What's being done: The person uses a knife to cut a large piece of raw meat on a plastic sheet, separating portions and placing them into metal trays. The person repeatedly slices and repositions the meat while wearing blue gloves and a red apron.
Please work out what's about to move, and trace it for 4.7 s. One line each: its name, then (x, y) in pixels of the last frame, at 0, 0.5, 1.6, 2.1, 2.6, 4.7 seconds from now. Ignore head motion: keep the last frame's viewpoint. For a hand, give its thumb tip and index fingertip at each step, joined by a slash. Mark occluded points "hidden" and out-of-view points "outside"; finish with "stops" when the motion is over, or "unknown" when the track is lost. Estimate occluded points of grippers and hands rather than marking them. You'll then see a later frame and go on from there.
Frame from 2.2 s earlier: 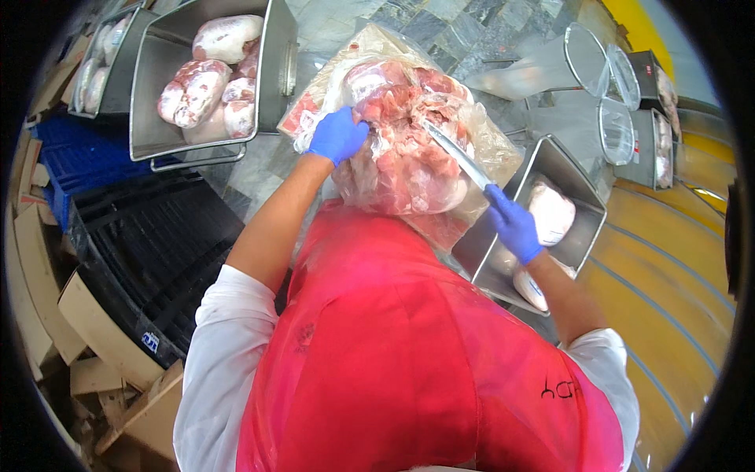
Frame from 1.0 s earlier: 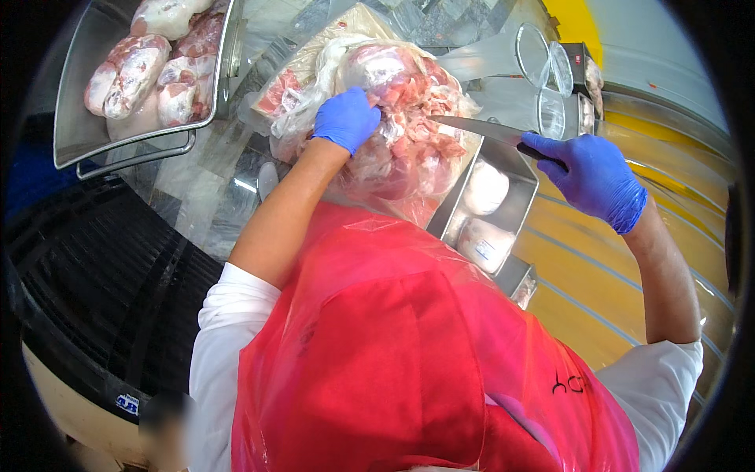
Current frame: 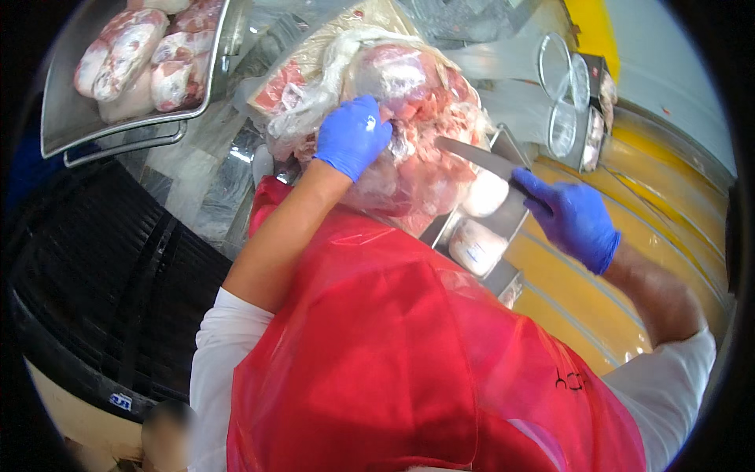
long knife with black handle: (495, 165) (475, 178) (469, 212) (481, 214) (488, 208) (508, 207)
clear plastic meat wrap: (366, 186) (366, 186) (354, 166) (358, 170) (343, 168) (343, 168)
left hand: (385, 113)/(368, 111) (372, 109)/(351, 101) (409, 122)/(395, 110) (383, 160)/(372, 158) (411, 121)/(404, 111) (394, 93)/(392, 59)
right hand: (533, 207)/(520, 176) (495, 222)/(494, 197) (469, 258)/(480, 235) (478, 262)/(493, 239) (488, 254)/(498, 231) (523, 244)/(524, 221)

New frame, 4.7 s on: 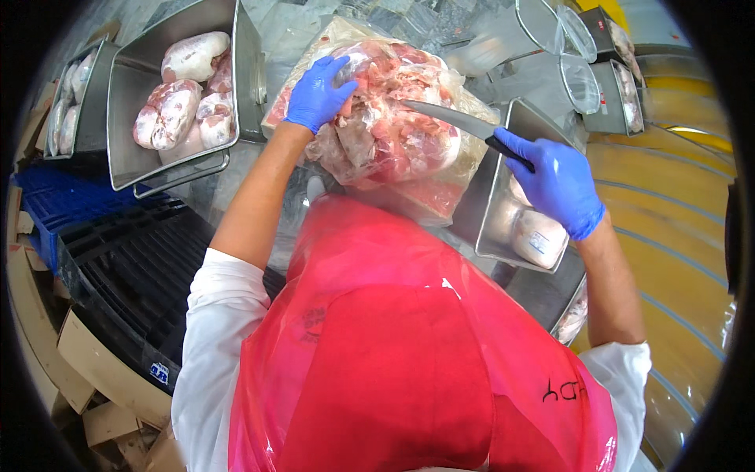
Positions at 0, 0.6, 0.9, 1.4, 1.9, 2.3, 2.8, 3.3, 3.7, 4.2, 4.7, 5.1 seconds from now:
long knife with black handle: (474, 126) (467, 105) (470, 126) (455, 161) (468, 169) (465, 164) (469, 168) (475, 170) (463, 160) (470, 175) (471, 166) (475, 142)
clear plastic meat wrap: (336, 153) (336, 153) (352, 153) (347, 153) (349, 164) (316, 125) (315, 131) (323, 106) (337, 143) (339, 135) (351, 141) (343, 156)
left hand: (354, 82)/(345, 59) (322, 110)/(318, 103) (370, 115)/(368, 104) (375, 128)/(369, 132) (372, 168)/(375, 174) (314, 114)/(325, 109) (380, 88)/(368, 90) (342, 43)/(345, 46) (394, 73)/(388, 58) (385, 58)/(377, 67) (397, 29)/(399, 42) (387, 78)/(367, 51)
right hand: (513, 161)/(502, 136) (522, 134)/(496, 106) (517, 157)/(502, 131) (474, 211)/(479, 188) (484, 217)/(489, 192) (481, 210)/(487, 183) (483, 218)/(493, 194) (484, 217)/(495, 193) (478, 206)/(486, 180) (478, 223)/(489, 200) (486, 214)/(496, 187) (496, 195)/(501, 165)

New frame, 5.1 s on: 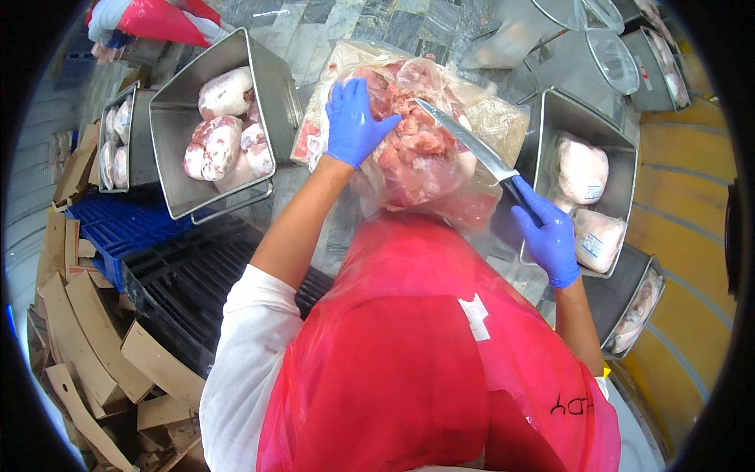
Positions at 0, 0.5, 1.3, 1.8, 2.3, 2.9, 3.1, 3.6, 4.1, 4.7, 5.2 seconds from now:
long knife with black handle: (486, 156) (467, 121) (410, 97) (401, 109) (469, 136) (475, 158) (464, 147) (500, 193) (491, 173) (486, 184) (477, 187)
left hand: (390, 100)/(364, 77) (377, 93)/(350, 78) (377, 97)/(356, 80) (381, 97)/(359, 77) (376, 96)/(355, 78) (362, 95)/(346, 79) (359, 95)/(342, 81) (364, 111)/(332, 92) (373, 129)/(346, 104) (365, 130)/(345, 109) (359, 128)/(344, 121)
right hand: (514, 211)/(516, 178) (513, 159)/(498, 129) (451, 90)/(446, 77) (438, 101)/(434, 92) (527, 169)/(495, 136) (504, 194)/(502, 167) (483, 195)/(488, 169) (542, 241)/(539, 210) (540, 216)/(524, 181) (514, 225)/(510, 199) (510, 232)/(507, 202)

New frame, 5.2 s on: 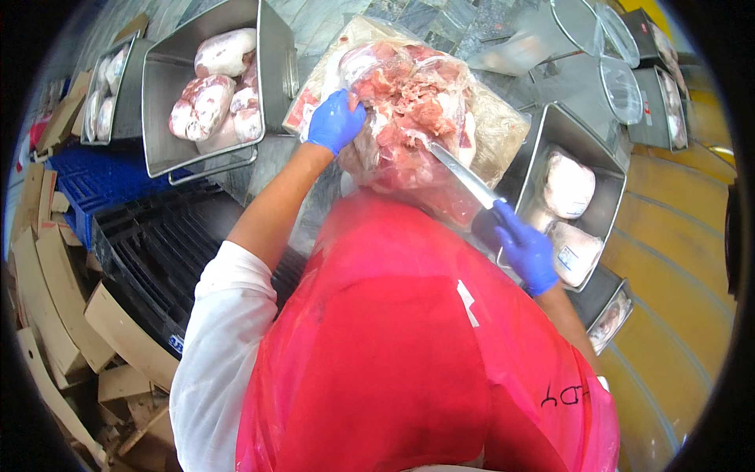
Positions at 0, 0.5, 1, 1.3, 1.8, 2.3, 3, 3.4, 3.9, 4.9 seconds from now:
long knife with black handle: (472, 183) (434, 161) (445, 153) (476, 173) (487, 204) (482, 219) (473, 233) (485, 231) (486, 206) (463, 192)
clear plastic meat wrap: (356, 163) (356, 163) (356, 163) (356, 163) (356, 163) (356, 163) (356, 163) (374, 170) (362, 170) (353, 184)
left hand: (359, 106)/(345, 96) (361, 110)/(348, 108) (365, 105)/(349, 101) (353, 119)/(342, 106) (411, 159)/(409, 145) (408, 136)/(402, 133) (406, 126)/(398, 125) (399, 128)/(391, 132) (403, 152)/(369, 154) (397, 148)/(387, 161)
right hand: (498, 232)/(500, 202) (445, 199)/(454, 176) (450, 198)/(456, 178) (503, 205)/(487, 193) (504, 260)/(512, 230) (498, 271)/(508, 243) (492, 281)/(499, 253) (502, 281)/(509, 252) (503, 257)/(508, 225) (476, 239)/(484, 206)

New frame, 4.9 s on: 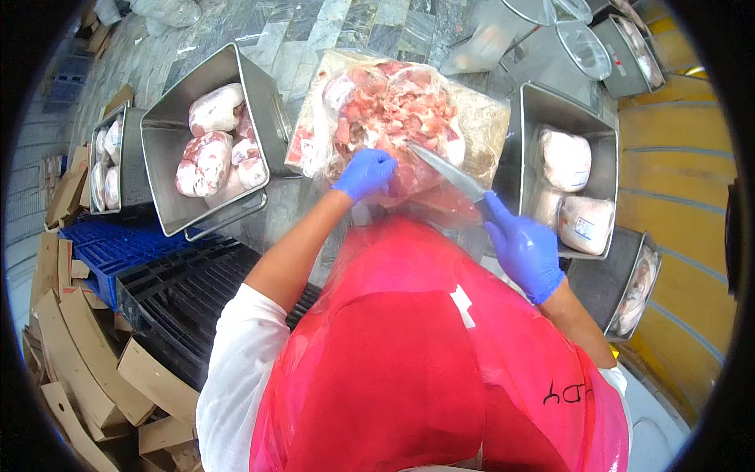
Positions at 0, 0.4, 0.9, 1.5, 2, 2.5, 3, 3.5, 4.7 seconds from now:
long knife with black handle: (462, 182) (450, 189) (455, 181) (456, 167) (448, 176) (475, 166) (481, 188) (481, 196) (490, 201)
left hand: (395, 160)/(389, 174) (399, 162)/(396, 174) (410, 161)/(406, 165) (404, 161)/(398, 168) (395, 162)/(392, 175) (401, 142)/(373, 138) (401, 133)/(386, 126) (394, 129)/(379, 124) (390, 148)/(375, 153)
right hand: (486, 223)/(485, 189) (463, 235)/(471, 207) (478, 216)/(480, 195) (492, 207)/(478, 175) (469, 221)/(472, 199) (506, 215)/(508, 181) (503, 238)/(509, 208) (502, 244)/(508, 216) (522, 245)/(519, 215)

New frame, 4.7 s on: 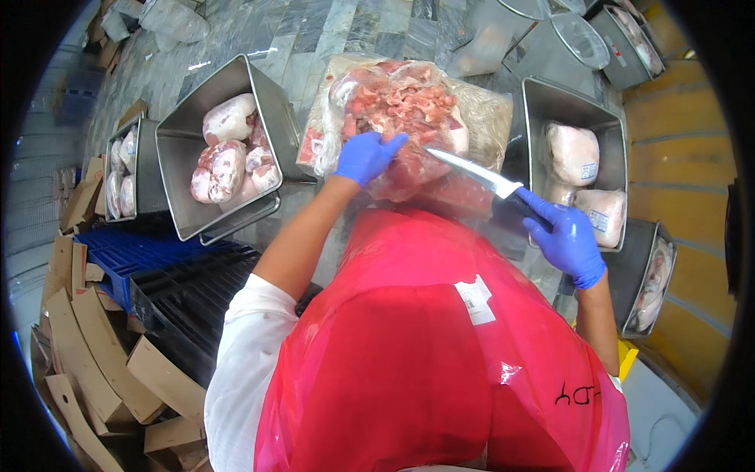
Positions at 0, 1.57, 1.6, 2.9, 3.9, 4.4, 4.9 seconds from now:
long knife with black handle: (493, 182) (453, 163) (463, 162) (450, 162) (445, 108) (452, 105) (450, 181)
clear plastic meat wrap: (366, 186) (367, 169) (368, 168) (336, 163) stops
left hand: (394, 142)/(380, 149) (380, 157)/(372, 157) (376, 152)/(367, 148) (360, 114)/(351, 100) (357, 93)/(352, 79) (359, 94)/(351, 79) (350, 86)/(347, 81)
right hand: (529, 224)/(523, 193) (483, 195)/(487, 167) (490, 191)/(494, 164) (472, 209)/(469, 176) (499, 124)/(471, 104) (504, 115)/(475, 99) (466, 230)/(468, 198)

